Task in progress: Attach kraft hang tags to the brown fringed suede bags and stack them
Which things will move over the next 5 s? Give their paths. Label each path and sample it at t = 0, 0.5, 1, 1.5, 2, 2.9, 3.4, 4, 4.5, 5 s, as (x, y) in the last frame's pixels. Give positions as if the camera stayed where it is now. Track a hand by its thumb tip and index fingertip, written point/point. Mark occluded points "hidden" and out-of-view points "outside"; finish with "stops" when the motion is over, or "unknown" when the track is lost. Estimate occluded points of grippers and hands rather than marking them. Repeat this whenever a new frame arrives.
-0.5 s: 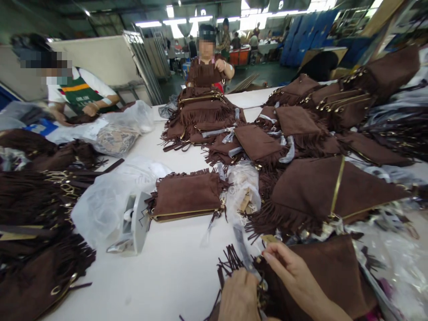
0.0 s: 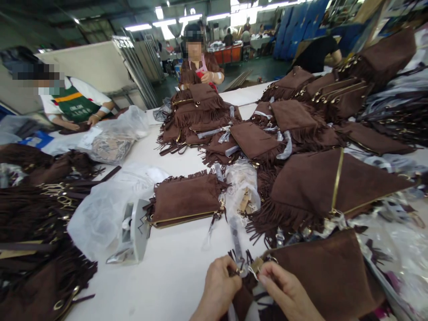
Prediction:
brown fringed suede bag: (242, 301) (239, 301) (239, 303) (239, 304) (234, 304) stops
kraft hang tag: (257, 266) hidden hidden hidden hidden hidden hidden (258, 280) (256, 285) (251, 278)
left hand: (235, 282)/(238, 277) (234, 282)/(238, 277) (234, 284)/(238, 275) (239, 278)/(240, 277) (237, 278)/(242, 276) (230, 262)/(228, 260) (240, 270)/(238, 276) (228, 261)/(228, 265) (224, 259)/(226, 261) (237, 270)/(236, 257)
right hand: (260, 274)/(263, 287) (246, 275)/(253, 286) (250, 280)/(250, 288) (246, 275)/(248, 284) (246, 272)/(248, 281) (236, 266)/(238, 276) (236, 260)/(235, 267) (264, 288)/(251, 273) (260, 284)/(261, 291) (255, 264)/(249, 271)

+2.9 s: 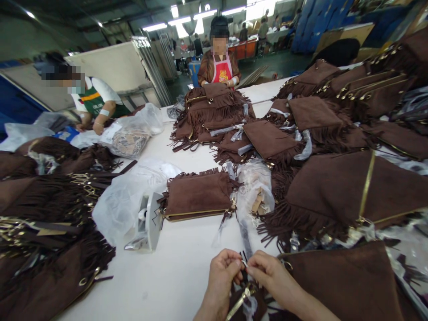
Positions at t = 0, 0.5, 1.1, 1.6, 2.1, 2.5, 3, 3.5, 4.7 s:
brown fringed suede bag: (246, 305) (246, 305) (246, 305) (246, 305) (246, 305) (246, 305) (246, 305) (246, 305) (210, 277)
kraft hang tag: hidden hidden (272, 284) (269, 289) (265, 280) (255, 266) hidden hidden hidden
left hand: (242, 262)/(240, 260) (253, 271)/(250, 277) (240, 261)/(240, 264) (237, 258)/(238, 261) (249, 271)/(249, 258) (248, 273)/(245, 250) (255, 275)/(248, 255) (263, 293)/(250, 258) (188, 293)/(193, 293)
right hand: (248, 266)/(250, 277) (248, 260)/(247, 267) (276, 293)/(263, 275) (273, 288)/(274, 295) (270, 267)/(263, 273) (258, 265)/(257, 276) (249, 265)/(251, 274) (249, 274)/(244, 283) (232, 261)/(229, 259)

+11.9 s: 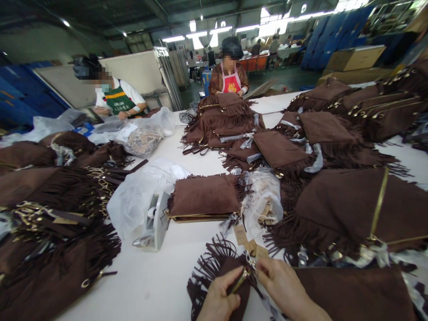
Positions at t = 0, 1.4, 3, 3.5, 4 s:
brown fringed suede bag: (221, 285) (221, 288) (229, 288) (225, 288) (208, 286)
kraft hang tag: (258, 251) (250, 248) (256, 247) (256, 247) hidden
left hand: (236, 307)/(248, 269) (242, 312)/(257, 281) (147, 261)/(154, 273) (249, 301)/(256, 292) (216, 276)/(220, 261)
right hand: (260, 267)/(259, 279) (252, 261)/(257, 274) (267, 247)/(272, 256) (278, 280)/(269, 268) (270, 287)/(272, 290)

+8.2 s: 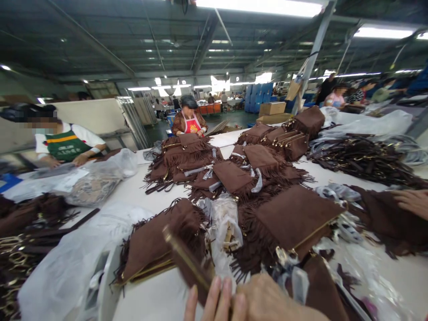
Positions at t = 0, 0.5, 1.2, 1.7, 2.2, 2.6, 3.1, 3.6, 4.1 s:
brown fringed suede bag: (191, 266) (165, 234) stops
brown fringed suede bag: (321, 292) outside outside outside outside outside outside outside outside
right hand: (242, 304)/(240, 314) (223, 296)/(227, 307) outside outside unknown

